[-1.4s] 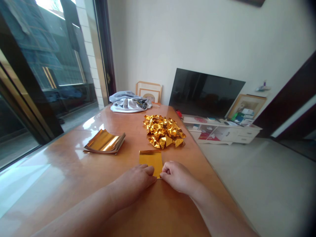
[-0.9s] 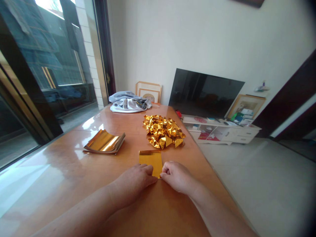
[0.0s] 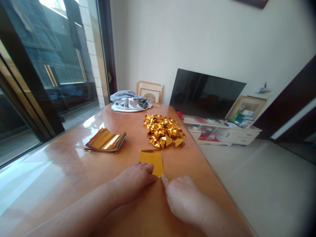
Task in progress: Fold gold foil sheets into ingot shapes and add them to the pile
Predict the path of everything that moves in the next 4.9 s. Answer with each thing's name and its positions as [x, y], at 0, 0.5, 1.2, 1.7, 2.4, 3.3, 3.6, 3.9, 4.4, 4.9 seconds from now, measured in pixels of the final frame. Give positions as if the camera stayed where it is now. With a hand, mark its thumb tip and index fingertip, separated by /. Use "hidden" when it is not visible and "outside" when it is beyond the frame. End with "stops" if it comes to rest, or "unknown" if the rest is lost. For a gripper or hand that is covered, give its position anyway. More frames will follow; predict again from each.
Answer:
gold foil sheet with white back: [152, 162] [153, 163] [151, 165] [149, 166] [153, 165] [152, 154] [154, 156] [153, 153] [155, 162] [151, 164]
left hand: [154, 181]/[152, 185] [154, 182]/[155, 183] [132, 182]/[140, 187] [130, 172]/[130, 178] [140, 178]/[144, 178] [156, 165]/[157, 162] [153, 163]/[153, 158] [139, 161]/[140, 160] [143, 169]/[145, 171] [151, 177]/[149, 181]
right hand: [175, 195]/[163, 176] [173, 194]/[163, 181] [169, 193]/[164, 179] [167, 191]/[163, 181] [162, 174]/[161, 176] [155, 170]/[158, 174] [158, 164]/[157, 164] [163, 157]/[160, 155] [170, 152]/[171, 145] [160, 182]/[159, 180]

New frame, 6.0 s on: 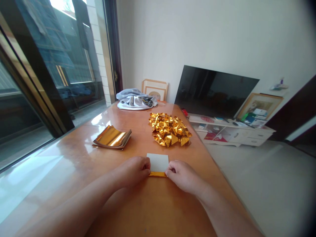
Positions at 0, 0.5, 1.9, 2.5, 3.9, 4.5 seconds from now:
left hand: [148, 172]/[147, 174] [145, 171]/[147, 173] [146, 173]/[150, 173] [152, 183]/[158, 182] [155, 188]/[160, 181] [140, 178]/[147, 183]
right hand: [168, 171]/[170, 176] [169, 172]/[172, 176] [169, 174]/[171, 176] [169, 174]/[171, 175] [161, 191]/[165, 174] [160, 191]/[165, 175]

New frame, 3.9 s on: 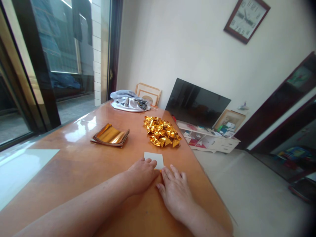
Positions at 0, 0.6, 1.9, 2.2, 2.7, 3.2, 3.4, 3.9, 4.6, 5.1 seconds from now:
gold foil sheet with white back: [155, 161] [154, 163] [155, 161] [156, 161] [158, 160] [159, 161] [158, 160] [156, 157] [162, 154] [158, 156]
left hand: [153, 180]/[157, 175] [141, 172]/[146, 176] [150, 170]/[150, 174] [149, 170]/[150, 171] [153, 164]/[151, 166] [155, 164]/[152, 167] [154, 162]/[150, 165] [152, 162]/[150, 165] [142, 150]/[142, 153] [153, 154]/[155, 151]
right hand: [159, 182]/[161, 169] [158, 182]/[161, 170] [163, 172]/[161, 174] [164, 169]/[163, 173] [161, 167]/[160, 163] [163, 165]/[162, 169] [171, 166]/[170, 168] [155, 162]/[157, 165] [167, 158]/[167, 162] [164, 161]/[165, 164]

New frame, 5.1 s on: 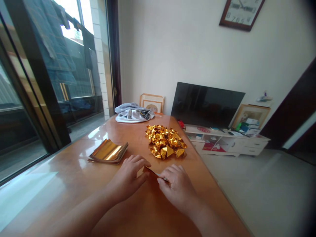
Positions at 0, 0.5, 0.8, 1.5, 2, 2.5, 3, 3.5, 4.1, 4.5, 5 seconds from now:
gold foil sheet with white back: [154, 174] [156, 179] [157, 176] [154, 175] [150, 185] [146, 196] [144, 189] [145, 190] [145, 188] [148, 187] [149, 185]
left hand: [147, 172]/[150, 168] [147, 165]/[145, 165] [155, 168]/[149, 174] [150, 174]/[149, 173] [143, 176]/[147, 174] [139, 182]/[146, 178] [140, 181]/[146, 179] [141, 179]/[147, 181] [140, 176]/[141, 184] [141, 182]/[138, 188] [143, 186]/[142, 185]
right hand: [161, 179]/[162, 184] [164, 169]/[164, 174] [166, 174]/[164, 178] [167, 170]/[164, 166] [160, 179]/[157, 169] [163, 203]/[155, 201] [158, 191]/[157, 196] [158, 191]/[158, 195] [158, 189]/[156, 193] [158, 188]/[157, 192] [158, 186]/[157, 190]

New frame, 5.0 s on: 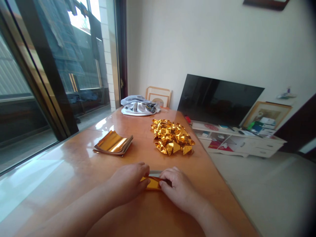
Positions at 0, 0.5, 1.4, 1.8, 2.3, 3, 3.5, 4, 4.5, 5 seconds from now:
left hand: [147, 181]/[146, 180] [148, 177]/[146, 181] [149, 178]/[147, 179] [149, 176]/[147, 180] [140, 179]/[143, 177] [140, 179]/[140, 177] [146, 180]/[147, 188] [147, 182]/[147, 187] [144, 184]/[151, 185] [148, 184]/[151, 185]
right hand: [163, 182]/[161, 187] [166, 181]/[162, 182] [157, 200]/[155, 183] [158, 198]/[158, 181] [158, 198]/[157, 182] [158, 197]/[157, 181] [158, 199]/[158, 180] [157, 207]/[158, 180] [157, 208]/[158, 180] [148, 214]/[149, 186]

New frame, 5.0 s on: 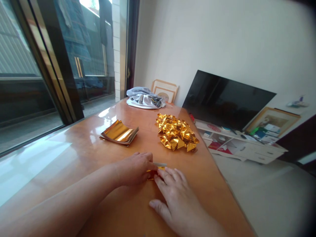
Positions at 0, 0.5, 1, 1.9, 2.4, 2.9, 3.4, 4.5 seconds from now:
left hand: [152, 175]/[155, 176] [150, 175]/[154, 178] [149, 175]/[154, 178] [147, 173]/[156, 176] [147, 173]/[154, 177] [150, 173]/[153, 176] [150, 168]/[150, 175] [140, 167]/[147, 171]
right hand: [152, 202]/[153, 176] [161, 198]/[165, 188] [153, 198]/[153, 184] [140, 203]/[139, 182] [143, 204]/[140, 179] [168, 176]/[168, 183] [165, 172]/[161, 175] [154, 183]/[151, 182]

